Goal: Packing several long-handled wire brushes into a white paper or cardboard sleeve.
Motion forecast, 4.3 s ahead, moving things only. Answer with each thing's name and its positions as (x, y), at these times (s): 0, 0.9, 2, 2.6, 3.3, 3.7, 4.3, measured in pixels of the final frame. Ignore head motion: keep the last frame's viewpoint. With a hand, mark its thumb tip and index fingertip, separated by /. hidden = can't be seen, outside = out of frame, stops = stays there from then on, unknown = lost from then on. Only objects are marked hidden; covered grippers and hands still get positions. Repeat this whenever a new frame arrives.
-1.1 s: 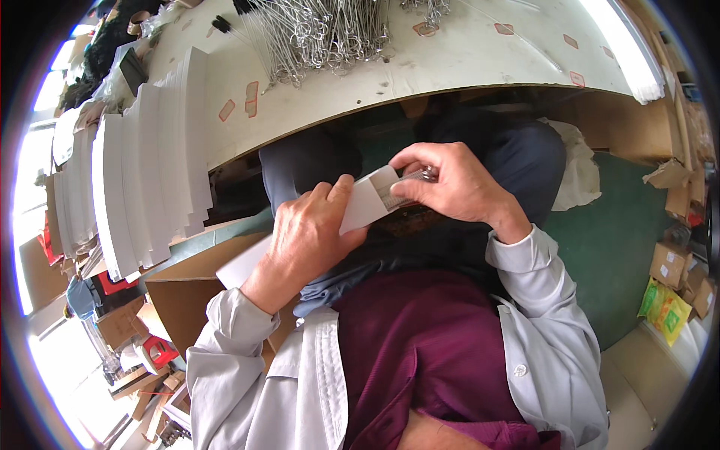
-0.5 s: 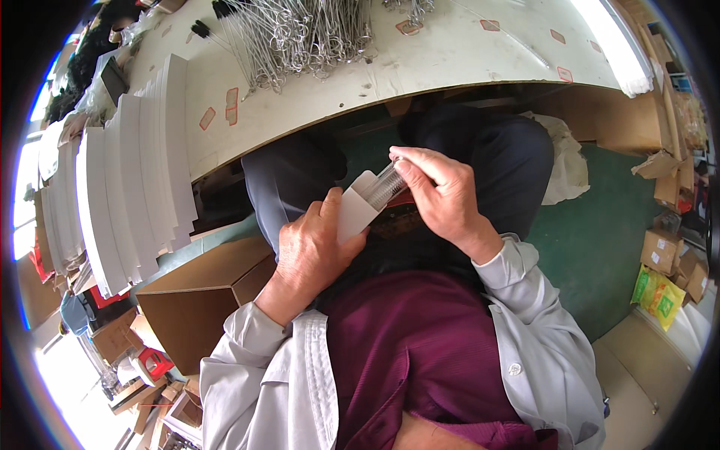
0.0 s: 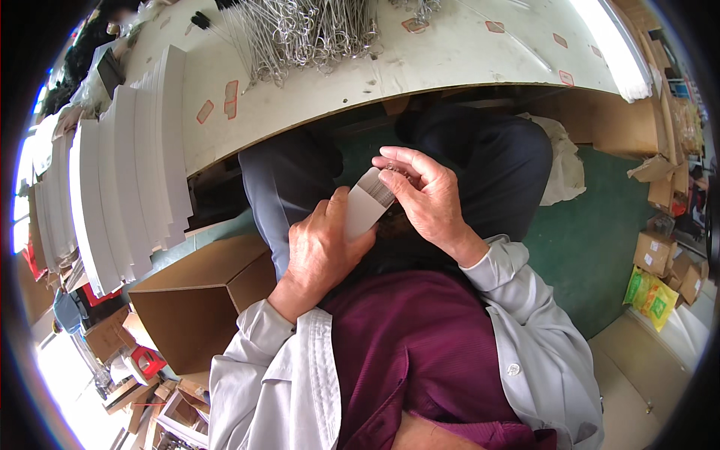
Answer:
white cardboard sleeve box: (361, 210) (355, 203) (358, 215) (350, 213) (356, 211) (355, 213) (343, 213)
bunch of wire brushes: (385, 183) (367, 183) hidden hidden hidden hidden hidden
left hand: (368, 228)/(345, 190) (364, 218)/(339, 179) (372, 227)/(356, 190) (367, 219)/(335, 178) (371, 216)/(343, 184) (370, 219)/(343, 186) (360, 215)/(336, 184)
right hand: (385, 171)/(380, 157) (368, 205)/(367, 172) (369, 204)/(364, 187) (361, 201)/(356, 197) (360, 191)/(362, 195) (361, 193)/(365, 197) (352, 215)/(345, 187)

